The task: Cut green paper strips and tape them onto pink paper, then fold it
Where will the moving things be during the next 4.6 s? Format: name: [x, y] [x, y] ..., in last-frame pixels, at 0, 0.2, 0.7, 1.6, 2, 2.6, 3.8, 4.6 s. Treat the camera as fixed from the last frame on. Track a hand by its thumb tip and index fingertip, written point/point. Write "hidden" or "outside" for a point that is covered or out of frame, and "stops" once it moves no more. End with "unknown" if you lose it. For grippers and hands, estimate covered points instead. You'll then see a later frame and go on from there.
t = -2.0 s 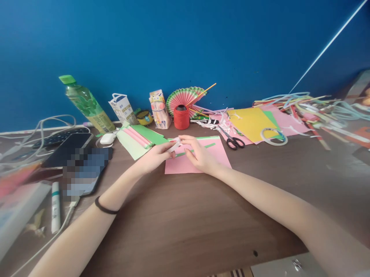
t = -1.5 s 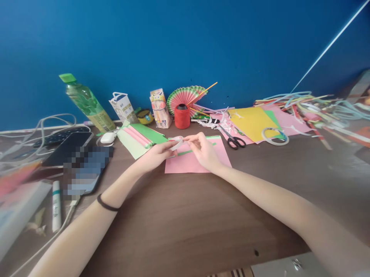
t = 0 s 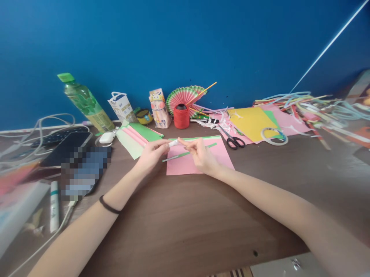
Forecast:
green paper strip: [188, 153] [188, 153] [188, 153] [190, 152] [185, 151] [177, 160] [178, 164] [179, 163]
short piece of white tape: hidden hidden [185, 133] [184, 136] [185, 139] [183, 151] stops
left hand: [169, 145]/[175, 145] [167, 143]/[173, 143] [169, 151]/[173, 148] [180, 157]/[178, 155] [175, 156]/[174, 157] [181, 160]/[183, 157] [184, 162]/[187, 160] [186, 161]/[188, 159]
right hand: [187, 149]/[190, 151] [190, 144]/[192, 146] [193, 138]/[194, 137] [193, 138]/[194, 139] [192, 140]/[194, 141] [184, 148]/[192, 146] [184, 154]/[189, 146] [184, 154]/[189, 146]

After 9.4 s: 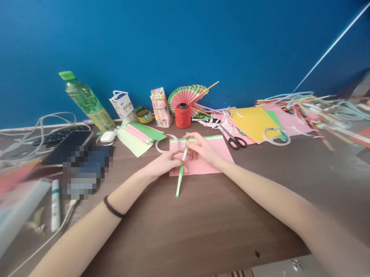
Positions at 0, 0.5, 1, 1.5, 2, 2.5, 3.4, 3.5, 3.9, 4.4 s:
white double-sided tape roll: [167, 143] [167, 143] [167, 143] [170, 143] [175, 142] [172, 141] [174, 140] [175, 140] [178, 139] [174, 141]
green paper strip: [182, 166] [182, 165] [180, 165] [174, 162] stops
left hand: [185, 164]/[190, 154] [185, 165]/[192, 155] [184, 161]/[181, 167] [170, 153]/[169, 153] [181, 147]/[179, 138] [181, 150]/[181, 139] [180, 145]/[174, 138] [181, 145]/[175, 141] [181, 146]/[177, 145] [181, 150]/[181, 152]
right hand: [187, 143]/[186, 140] [185, 149]/[180, 137] [185, 148]/[186, 147] [185, 149]/[182, 145] [187, 151]/[176, 136] [187, 153]/[175, 137] [189, 154]/[178, 141] [188, 154]/[178, 140] [187, 150]/[183, 139] [185, 151]/[184, 152]

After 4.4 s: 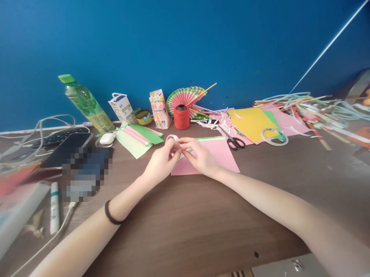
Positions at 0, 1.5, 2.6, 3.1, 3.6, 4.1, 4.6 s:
left hand: [180, 151]/[180, 153] [178, 150]/[178, 153] [181, 148]/[178, 153] [184, 154]/[181, 149] [184, 155]/[181, 140] [181, 151]/[174, 146] [182, 153]/[182, 154]

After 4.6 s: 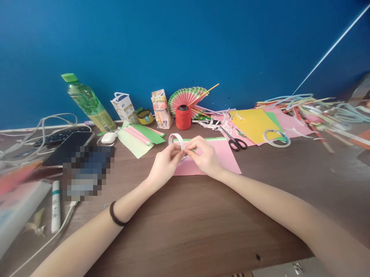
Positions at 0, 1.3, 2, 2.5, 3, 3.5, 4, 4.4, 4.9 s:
left hand: [183, 153]/[183, 154] [182, 149]/[181, 149] [182, 152]/[181, 143] [182, 152]/[181, 144] [179, 148]/[180, 138] [183, 150]/[189, 140] [182, 149]/[190, 145] [182, 150]/[190, 142] [173, 150]/[177, 143]
right hand: [186, 150]/[189, 154] [185, 152]/[185, 154] [185, 154]/[184, 154] [185, 154]/[184, 158] [185, 155]/[184, 154] [190, 144]/[195, 137] [190, 145]/[197, 138] [188, 141]/[199, 136] [196, 136]/[201, 128]

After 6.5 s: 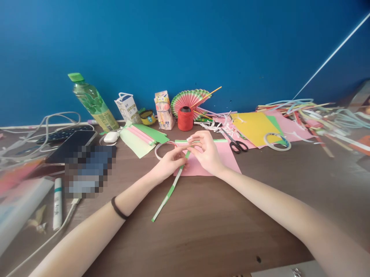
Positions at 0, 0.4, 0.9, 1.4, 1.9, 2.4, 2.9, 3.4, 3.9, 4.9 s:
short piece of white tape: [190, 141] [194, 137] [186, 148] [186, 149] stops
left hand: [188, 161]/[192, 148] [186, 155]/[188, 151] [186, 155]/[187, 154] [188, 157]/[188, 156] [189, 157]/[189, 155] [188, 156]/[189, 155] [189, 156]/[191, 154] [189, 155]/[189, 160] stops
right hand: [188, 148]/[192, 139] [197, 139]/[199, 132] [187, 150]/[189, 142] [188, 148]/[190, 141] [188, 148]/[189, 142] [189, 148]/[189, 142] [189, 149]/[189, 143] [189, 149]/[189, 141] [186, 149]/[187, 149] [189, 145]/[192, 152]

